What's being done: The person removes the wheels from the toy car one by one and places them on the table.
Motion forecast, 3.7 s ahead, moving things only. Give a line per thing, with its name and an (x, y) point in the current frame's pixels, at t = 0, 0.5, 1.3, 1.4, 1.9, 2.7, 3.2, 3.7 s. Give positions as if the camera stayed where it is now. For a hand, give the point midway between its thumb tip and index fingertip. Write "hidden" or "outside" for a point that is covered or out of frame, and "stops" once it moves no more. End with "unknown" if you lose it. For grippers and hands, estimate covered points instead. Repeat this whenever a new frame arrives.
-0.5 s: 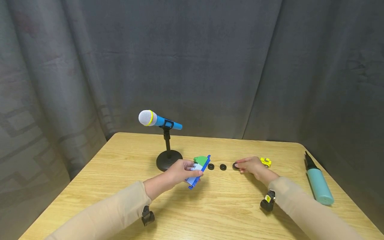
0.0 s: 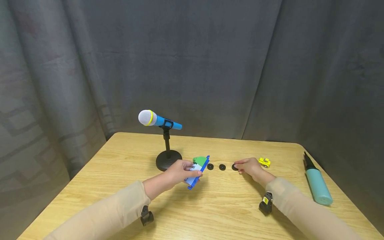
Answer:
blue and green toy block car: (198, 171) (198, 171) (201, 167) (202, 167) (204, 169) (204, 161) (204, 170) (205, 182)
left hand: (202, 171) (202, 173) (207, 171) (207, 171) (208, 174) (196, 161) (195, 170) (195, 184)
right hand: (238, 168) (239, 162) (226, 156) (223, 156) (214, 165) (217, 160) (217, 169) (217, 185)

